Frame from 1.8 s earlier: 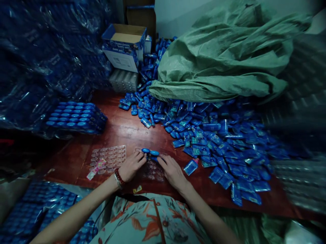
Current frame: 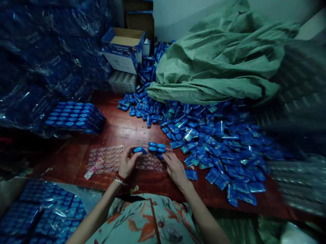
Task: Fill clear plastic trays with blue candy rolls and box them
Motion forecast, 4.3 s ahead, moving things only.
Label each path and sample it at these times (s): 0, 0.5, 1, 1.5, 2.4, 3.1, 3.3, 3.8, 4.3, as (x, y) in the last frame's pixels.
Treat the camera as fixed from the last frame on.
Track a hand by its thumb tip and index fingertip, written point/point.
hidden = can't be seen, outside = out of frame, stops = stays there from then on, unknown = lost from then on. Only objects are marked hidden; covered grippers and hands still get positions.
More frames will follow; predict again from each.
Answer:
blue candy roll: (139, 150) (151, 154) (156, 153) stops
blue candy roll: (191, 174) (191, 174) (191, 174) (177, 169) (153, 160) (153, 158) stops
blue candy roll: hidden hidden hidden (204, 163) (164, 161) stops
blue candy roll: hidden hidden hidden hidden hidden hidden hidden (207, 171) (170, 174)
left hand: (140, 151)/(138, 147) (149, 158)/(153, 156) (163, 171)/(171, 167) (183, 181)/(186, 180) (146, 164)/(152, 160) (153, 164)/(156, 157) (171, 159)/(174, 156) (181, 143)/(181, 142) (149, 168)/(156, 160)
right hand: (168, 161)/(159, 155) (162, 159)/(155, 154) (199, 173)/(197, 167) (196, 160)/(198, 155) (165, 165)/(160, 163) (179, 161)/(177, 153) (188, 148)/(195, 144) (204, 171)/(205, 165) (174, 178)/(172, 173)

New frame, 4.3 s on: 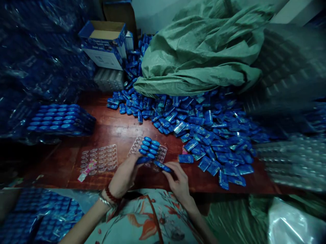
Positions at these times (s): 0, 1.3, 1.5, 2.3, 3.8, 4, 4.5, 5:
blue candy roll: (143, 160) (146, 154) (146, 153) (142, 152) stops
blue candy roll: (163, 167) hidden hidden (153, 153) (149, 152) stops
blue candy roll: hidden hidden hidden (138, 119) (131, 127) (127, 127) (125, 153) (135, 161)
left hand: (141, 163)/(147, 155) (144, 162)/(149, 159) (143, 160)/(150, 156) (137, 154)/(146, 151) (134, 129)/(133, 126) (128, 126)/(128, 125) (126, 153)/(124, 147) (132, 164)/(137, 158)
right hand: (167, 170)/(165, 165) (151, 159)/(151, 159) (153, 157)/(152, 156) (161, 156)/(155, 149) (167, 136)/(164, 131) (160, 134)/(160, 129) (164, 133)/(163, 132) (162, 130)/(159, 124)

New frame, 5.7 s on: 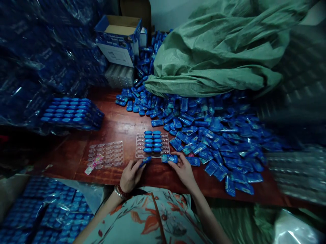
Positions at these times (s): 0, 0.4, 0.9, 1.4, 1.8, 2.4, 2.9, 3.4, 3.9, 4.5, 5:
blue candy roll: (170, 159) (168, 158) (155, 156) (157, 159) stops
blue candy roll: hidden hidden hidden hidden (178, 150) (178, 150) (177, 148) (159, 141) (138, 133) stops
blue candy roll: hidden hidden hidden hidden hidden hidden (187, 138) (191, 138) (166, 134) stops
left hand: (141, 167)/(145, 160) (142, 169)/(145, 161) (142, 164)/(149, 158) (142, 162)/(150, 158) (142, 165)/(152, 161) (150, 158)/(156, 153) (187, 155)/(189, 152) (188, 164)/(188, 161) (136, 134)/(137, 131) (135, 140)/(142, 137) (138, 138)/(144, 134)
right hand: (169, 161)/(172, 154) (172, 161)/(169, 155) (163, 161)/(156, 157) (160, 163)/(156, 159) (158, 163)/(154, 161) (186, 152)/(181, 147) (184, 138)/(186, 135) (191, 139)/(191, 137) (170, 138)/(165, 134) (172, 136)/(165, 132) (168, 136)/(164, 133)

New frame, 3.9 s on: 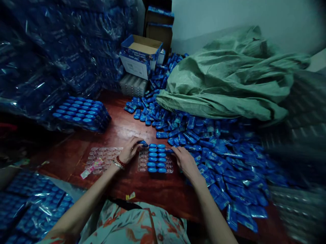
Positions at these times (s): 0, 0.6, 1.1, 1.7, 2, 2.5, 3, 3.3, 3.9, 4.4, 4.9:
blue candy roll: hidden hidden hidden hidden (188, 183) (139, 148) (142, 150) stops
blue candy roll: hidden hidden hidden hidden (194, 183) (173, 159) (170, 157) stops
left hand: (141, 143)/(142, 141) (138, 149)/(146, 147) (142, 147)/(147, 145) (191, 165)/(193, 161) (180, 184)/(185, 182) (136, 151)/(137, 148) (137, 153)/(142, 149) (138, 153)/(145, 151) (141, 154)/(147, 150) (160, 136)/(156, 131) (139, 134)/(136, 131)
right hand: (174, 153)/(169, 148) (176, 151)/(169, 146) (172, 151)/(168, 147) (201, 184)/(198, 174) (194, 188)/(191, 178) (178, 164)/(174, 158) (176, 160)/(170, 155) (176, 161)/(169, 158) (171, 159)/(167, 158) (194, 140)/(195, 133) (192, 159)/(192, 152)

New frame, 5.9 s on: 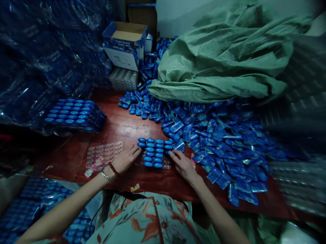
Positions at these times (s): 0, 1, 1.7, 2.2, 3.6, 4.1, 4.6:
clear plastic tray: (153, 156) (161, 168) stops
blue candy roll: (140, 150) (147, 159) stops
blue candy roll: (169, 153) (177, 166) stops
blue candy roll: hidden hidden hidden hidden (181, 170) (177, 175) (176, 173)
blue candy roll: hidden hidden hidden (136, 127) (130, 133) stops
blue candy roll: hidden hidden hidden (129, 132) (126, 139) stops
blue candy roll: hidden hidden hidden (148, 139) (141, 142) stops
left hand: (134, 153)/(143, 149) (143, 163)/(148, 162) (146, 140)/(147, 133) (138, 139)/(147, 131) (138, 172)/(141, 167) (141, 176)/(150, 168) (137, 175)/(150, 164)
right hand: (175, 158)/(167, 152) (185, 172)/(171, 165) (176, 136)/(178, 124) (162, 142)/(155, 130) (186, 173)/(182, 166) (179, 177)/(173, 174) (183, 177)/(172, 170)

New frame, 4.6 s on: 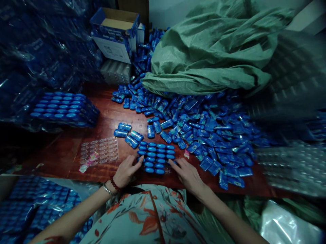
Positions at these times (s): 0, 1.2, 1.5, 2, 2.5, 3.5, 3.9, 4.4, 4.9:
blue candy roll: (131, 142) (131, 142) (132, 142) (123, 157) (140, 167) (140, 159) stops
blue candy roll: hidden (185, 142) (192, 148) (171, 168) (169, 168) (168, 163) stops
blue candy roll: (124, 127) (124, 127) (124, 127) (124, 127) (124, 127) (124, 127) (124, 127) (126, 125) (123, 119)
left hand: (133, 167)/(146, 156) (123, 129)/(119, 126) (129, 146)/(135, 141) (120, 160)/(124, 154) (138, 170)/(143, 167) (134, 169)/(142, 157) (125, 130)/(120, 124) (126, 126)/(122, 124) (120, 135)/(114, 130)
right hand: (178, 167)/(167, 160) (179, 140)/(184, 140) (190, 149)/(190, 144) (179, 173)/(173, 167) (179, 172)/(168, 167) (172, 168)/(163, 162) (176, 139)/(174, 139) (166, 136)/(167, 131) (160, 130)/(158, 131)

